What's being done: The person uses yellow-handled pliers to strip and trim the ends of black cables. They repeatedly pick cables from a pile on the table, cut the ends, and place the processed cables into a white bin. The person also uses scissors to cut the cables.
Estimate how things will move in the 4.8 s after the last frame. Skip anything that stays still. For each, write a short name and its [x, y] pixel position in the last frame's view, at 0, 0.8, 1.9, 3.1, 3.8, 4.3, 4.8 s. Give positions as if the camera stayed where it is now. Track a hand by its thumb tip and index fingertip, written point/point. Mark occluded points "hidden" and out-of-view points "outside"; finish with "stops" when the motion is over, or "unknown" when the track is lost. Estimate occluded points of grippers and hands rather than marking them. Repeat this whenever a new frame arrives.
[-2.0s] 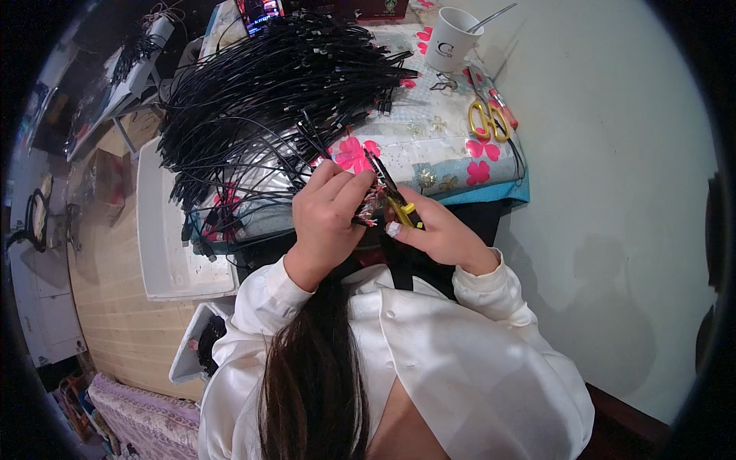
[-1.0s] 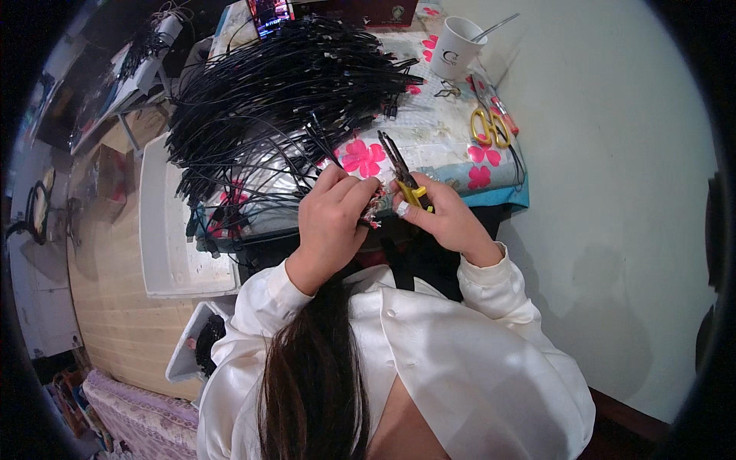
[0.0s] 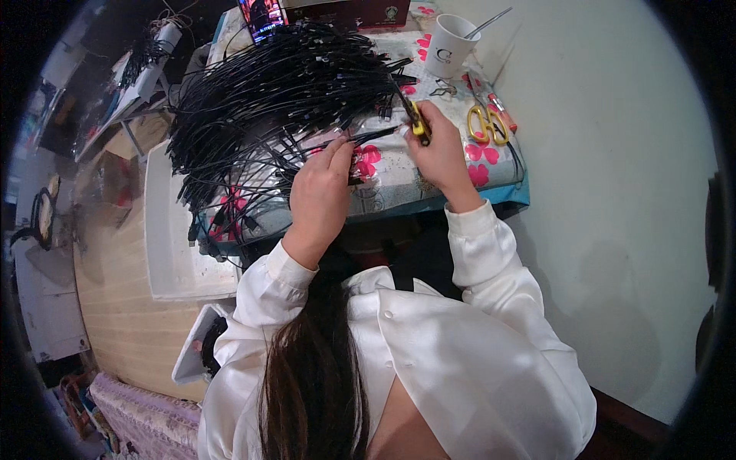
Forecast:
yellow-handled wire stripper pliers: [414, 115] [384, 147] [377, 199] [415, 171] [399, 187] [399, 188] [440, 171]
bundle of black cables: [311, 175] [290, 171] [304, 193] [316, 154] [317, 165] [324, 173] [322, 167]
left hand: [342, 176]/[351, 145] [334, 167]/[331, 153] [336, 200]/[349, 174] [360, 150]/[365, 138] [374, 167]/[375, 153] [374, 177]/[382, 162] [375, 166]/[375, 153]
right hand: [404, 132]/[410, 111] [373, 172]/[375, 152] [371, 220]/[381, 199] [403, 193]/[399, 183] [385, 210]/[382, 193] [385, 211]/[386, 199] [420, 186]/[418, 179]

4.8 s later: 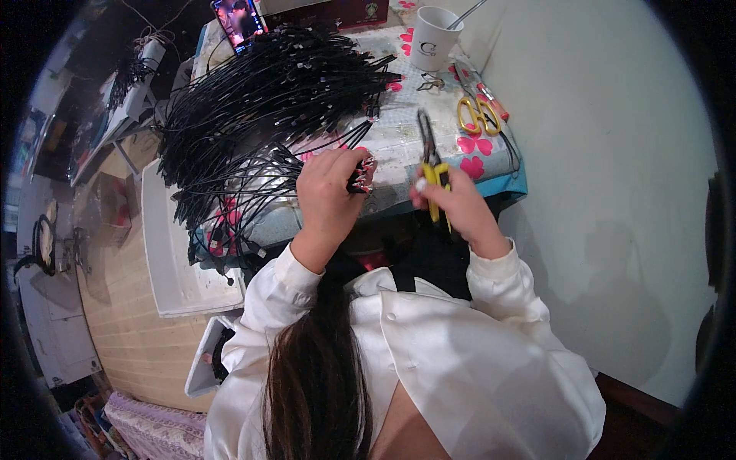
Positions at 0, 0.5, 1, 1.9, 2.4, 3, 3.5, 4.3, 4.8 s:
yellow-handled wire stripper pliers: [434, 167] [393, 129] [401, 179] [391, 183] [391, 182] [397, 180] [410, 156] [321, 148] [289, 212]
bundle of black cables: [313, 174] [302, 168] [306, 176] [310, 183] [310, 182] [310, 182] [91, 294] [163, 438] [259, 351]
left hand: [367, 167]/[365, 155] [356, 173]/[352, 146] [359, 171]/[360, 150] [363, 177]/[368, 159] [364, 179]/[366, 156] [367, 174]/[369, 156] [30, 301]/[47, 306] [141, 429]/[135, 423] [297, 345]/[298, 343]
right hand: [414, 183]/[411, 177] [368, 144]/[368, 123] [390, 202]/[382, 190] [379, 205]/[384, 187] [379, 210]/[378, 189] [385, 204]/[392, 193] [399, 180]/[390, 161] [312, 162]/[300, 139] [295, 239]/[272, 204]

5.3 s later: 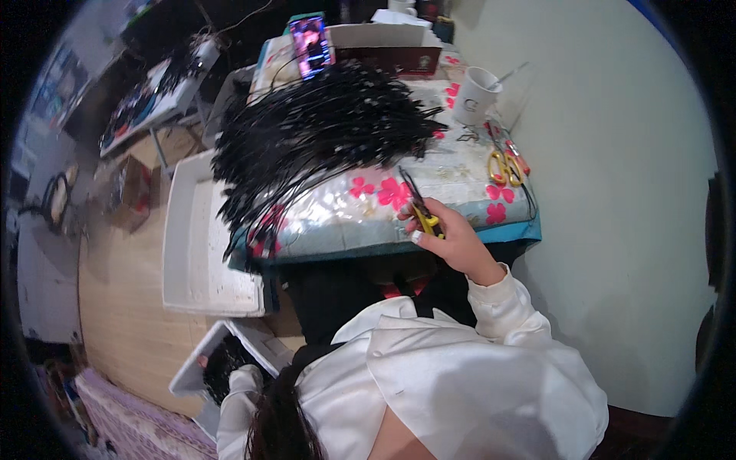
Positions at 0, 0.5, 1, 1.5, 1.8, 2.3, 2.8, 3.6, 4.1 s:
yellow-handled wire stripper pliers: [422, 212] [464, 222] [472, 227] [464, 227] [470, 226] [456, 234] [451, 235] [456, 240] [464, 232]
bundle of black cables: hidden hidden hidden [375, 183] [392, 185] [389, 201] [392, 227] [396, 235] [392, 223]
left hand: [257, 376]/[256, 376] [411, 114]/[404, 78] [417, 168]/[428, 125] [412, 197]/[420, 185] [428, 186]/[440, 172] [432, 208]/[435, 195] [436, 220]/[440, 206] [442, 229]/[443, 218] [439, 218]/[439, 206]
right hand: [413, 237]/[405, 212] [454, 241]/[450, 217] [459, 245]/[456, 221] [453, 246]/[448, 222] [458, 245]/[455, 223] [446, 253]/[441, 231] [439, 255]/[433, 236] [447, 260]/[437, 237] [453, 248]/[446, 240]

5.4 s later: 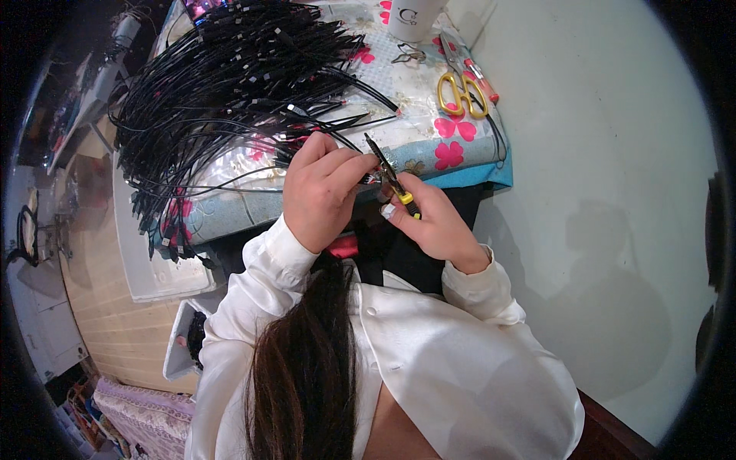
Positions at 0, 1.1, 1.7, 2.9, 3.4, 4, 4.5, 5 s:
yellow-handled wire stripper pliers: [398, 189] [394, 187] [401, 142] [380, 191] [383, 194] [408, 178] [385, 192] [385, 184]
bundle of black cables: [306, 182] [309, 178] [307, 161] [293, 185] [293, 190] [296, 168] stops
left hand: [352, 179]/[372, 159] [372, 182]/[376, 155] [334, 135]/[340, 125] [350, 181]/[354, 159] [348, 188]/[359, 161] [352, 168]/[354, 155] [341, 172]/[358, 151] [336, 169]/[352, 152]
right hand: [383, 212]/[383, 188] [373, 207]/[372, 184] [371, 168]/[373, 151] [362, 225]/[359, 193] [366, 220]/[368, 194] [391, 206]/[390, 186] [365, 221]/[366, 196] [365, 218]/[362, 190]

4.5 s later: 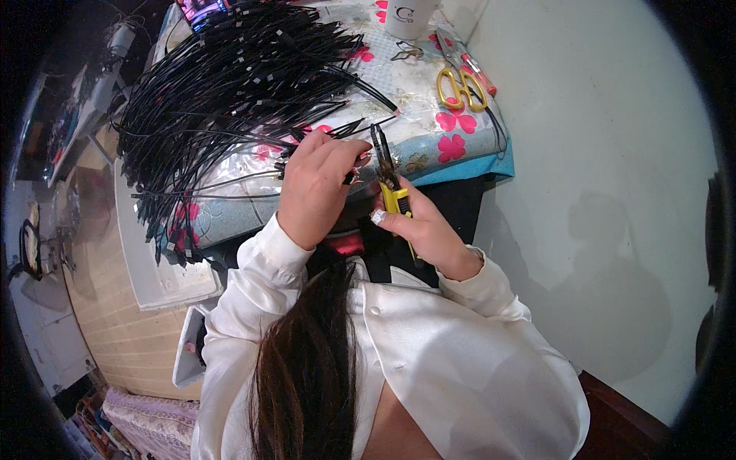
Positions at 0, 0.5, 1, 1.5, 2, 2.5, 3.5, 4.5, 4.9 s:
yellow-handled wire stripper pliers: [391, 186] [390, 179] [386, 186] [390, 187] [406, 170] [395, 176] [393, 181] [405, 109] [435, 122]
bundle of black cables: [304, 171] [303, 169] [303, 175] [305, 178] [303, 147] [303, 175] [303, 181] [310, 160] [308, 169]
left hand: [347, 169]/[363, 147] [342, 166]/[358, 148] [348, 181]/[361, 149] [351, 184]/[364, 155] [353, 128]/[353, 117] [360, 170]/[371, 148] [361, 172]/[367, 151] [368, 154]/[376, 124] [360, 164]/[376, 136]
right hand: [372, 216]/[372, 192] [373, 213]/[368, 186] [368, 215]/[370, 187] [376, 210]/[380, 193] [389, 198]/[385, 181] [383, 207]/[376, 181] [377, 214]/[377, 180] [398, 132]/[404, 103] [410, 151]/[405, 122]

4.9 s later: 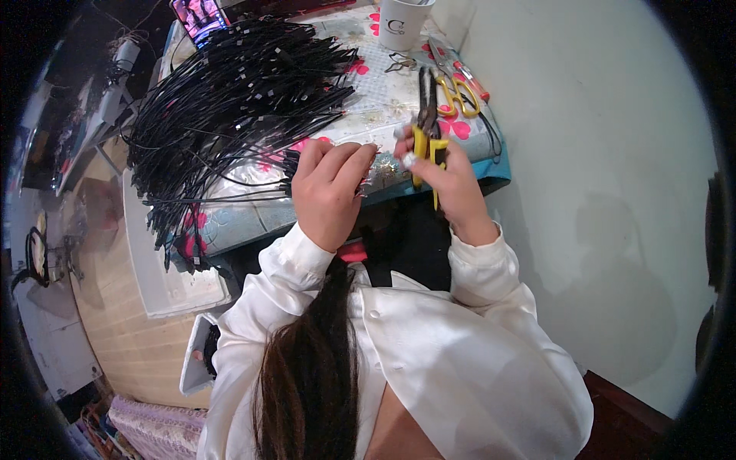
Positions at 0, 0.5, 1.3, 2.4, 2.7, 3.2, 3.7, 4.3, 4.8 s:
yellow-handled wire stripper pliers: [428, 130] [393, 180] [395, 184] [394, 112] [340, 109] [394, 164] [388, 182] stops
bundle of black cables: [308, 178] [308, 188] [309, 190] [303, 196] [293, 191] [293, 191] [293, 195] [297, 197] [301, 198]
left hand: [358, 172]/[371, 145] [358, 182]/[366, 148] [361, 185]/[369, 154] [359, 181]/[362, 163] [331, 179]/[341, 133] [336, 181]/[352, 150] [342, 190]/[353, 160] [352, 187]/[357, 157] [349, 187]/[358, 160]
right hand: [405, 158]/[400, 131] [378, 212]/[380, 183] [379, 212]/[379, 187] [381, 134]/[395, 120] [350, 129]/[346, 101] [378, 194]/[373, 169] [377, 212]/[372, 180] [369, 216]/[370, 186] [369, 211]/[375, 191]

